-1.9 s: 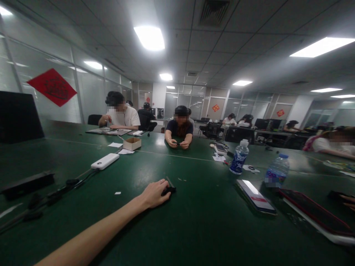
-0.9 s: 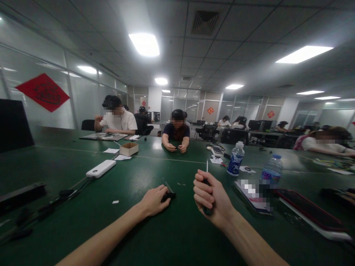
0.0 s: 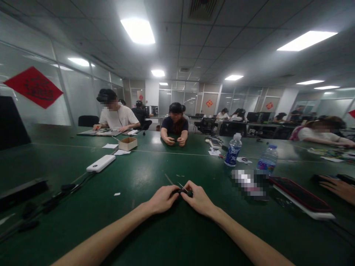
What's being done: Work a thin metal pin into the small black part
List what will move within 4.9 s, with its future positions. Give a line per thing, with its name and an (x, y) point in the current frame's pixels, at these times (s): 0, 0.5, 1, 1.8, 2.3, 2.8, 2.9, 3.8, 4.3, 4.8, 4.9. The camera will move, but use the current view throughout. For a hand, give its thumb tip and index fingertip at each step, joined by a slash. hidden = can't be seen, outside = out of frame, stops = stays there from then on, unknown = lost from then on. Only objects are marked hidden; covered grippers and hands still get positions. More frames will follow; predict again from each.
small black part with thin strip: (176, 190) (177, 190) (176, 185) stops
black-handled thin metal pin tool: (186, 191) (188, 188) (195, 181) (192, 192) (192, 192) (192, 194) (191, 194) (192, 189) (190, 194) stops
left hand: (179, 194)/(183, 192) (179, 193)/(180, 192) (175, 183)/(178, 183) (176, 189)/(176, 183) (176, 190)/(177, 184) (176, 190)/(177, 186) (176, 191)/(177, 188) (174, 184)/(177, 182) (175, 183)/(177, 180) (177, 189)/(179, 183) (176, 188)/(179, 184)
right hand: (182, 192)/(183, 192) (182, 192)/(183, 191) (195, 186)/(190, 179) (192, 195)/(190, 193) (193, 195)/(190, 194) (191, 197)/(188, 195) (191, 197)/(188, 195) (191, 191)/(188, 190) (188, 197)/(187, 195) stops

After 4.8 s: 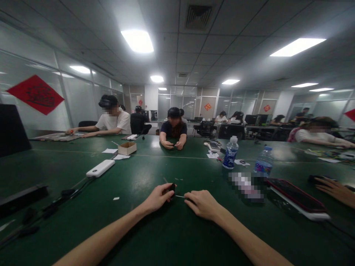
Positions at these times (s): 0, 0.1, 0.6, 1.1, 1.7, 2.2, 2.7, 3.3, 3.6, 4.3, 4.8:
black-handled thin metal pin tool: (188, 199) (188, 199) (203, 178) (188, 196) (188, 198) (187, 198) (187, 197) (187, 195) (199, 186) (188, 200) (187, 197)
right hand: (186, 201)/(185, 199) (186, 201)/(185, 199) (199, 178)/(198, 177) (185, 199)/(182, 193) (186, 201)/(184, 199) (186, 201)/(184, 199) (186, 199)/(185, 197) (185, 196)/(185, 195) (195, 186)/(195, 188) (186, 202)/(185, 201) (185, 199)/(185, 198)

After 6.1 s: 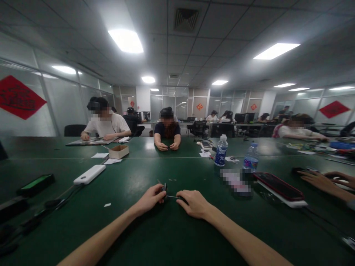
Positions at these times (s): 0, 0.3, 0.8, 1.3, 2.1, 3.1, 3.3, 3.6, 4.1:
black-handled thin metal pin tool: (180, 198) (179, 196) (185, 192) (181, 197) (181, 197) (181, 198) (180, 196) stops
right hand: (178, 201)/(176, 198) (177, 198)/(176, 196) (182, 192)/(182, 194) (178, 199)/(178, 199) (178, 200)/(177, 201) (177, 198)/(178, 199) stops

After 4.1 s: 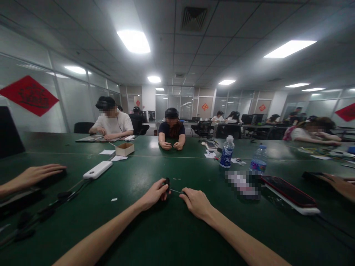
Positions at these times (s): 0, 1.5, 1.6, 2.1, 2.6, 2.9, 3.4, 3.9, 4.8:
black-handled thin metal pin tool: (183, 194) (184, 194) (184, 195) (195, 185) (185, 197) (185, 196) (186, 196) (185, 194) (185, 197)
right hand: (181, 195)/(181, 196) (181, 196)/(181, 196) (181, 196)/(181, 196) (192, 182)/(191, 186) (181, 198)/(181, 199) (182, 198)/(182, 199) (182, 197)/(182, 198) (182, 195)/(182, 196) (181, 198)/(181, 201)

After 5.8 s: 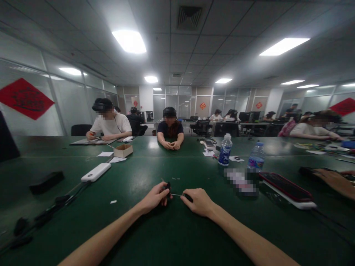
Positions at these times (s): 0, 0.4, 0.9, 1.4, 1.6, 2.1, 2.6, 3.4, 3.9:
black-handled thin metal pin tool: (185, 196) (186, 188) (186, 196) (185, 196) (184, 195) (199, 175) (191, 190) stops
left hand: (171, 189)/(172, 189) (172, 189)/(172, 190) (170, 186)/(170, 188) (170, 187)/(170, 188) (171, 187)/(170, 189) (174, 194)/(174, 194) (171, 192)/(170, 192) (171, 197)/(173, 193) (170, 192)/(171, 190)
right hand: (182, 197)/(183, 198) (185, 186)/(185, 189) (181, 197)/(182, 199) (182, 197)/(182, 197) (182, 197)/(183, 197) (196, 177)/(195, 181) (186, 189)/(186, 193) stops

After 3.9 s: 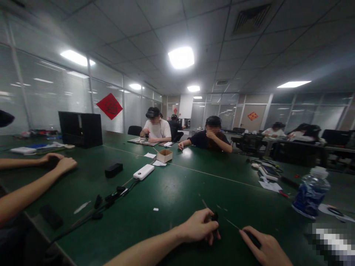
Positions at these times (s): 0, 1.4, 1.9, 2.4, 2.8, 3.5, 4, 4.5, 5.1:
small black part with thin strip: (215, 219) (211, 211) (216, 214) (217, 219) (215, 216) (215, 214) (217, 217) stops
black-handled thin metal pin tool: (246, 234) (244, 235) (240, 236) (250, 227) (240, 239) (239, 236) (241, 236) stops
left hand: (220, 224)/(218, 220) (215, 211)/(214, 211) (220, 219)/(219, 217) (222, 221)/(220, 221) (219, 218)/(219, 217) (220, 217)/(219, 218) (221, 219)/(220, 219) (221, 220)/(221, 220) (220, 219)/(221, 214)
right hand: (241, 230)/(239, 234) (240, 234)/(238, 236) (235, 236)/(234, 237) (245, 225)/(241, 227) (235, 238)/(234, 239) (236, 234)/(235, 236) (238, 235)/(236, 236) (237, 238)/(235, 238) (237, 239)/(235, 239)

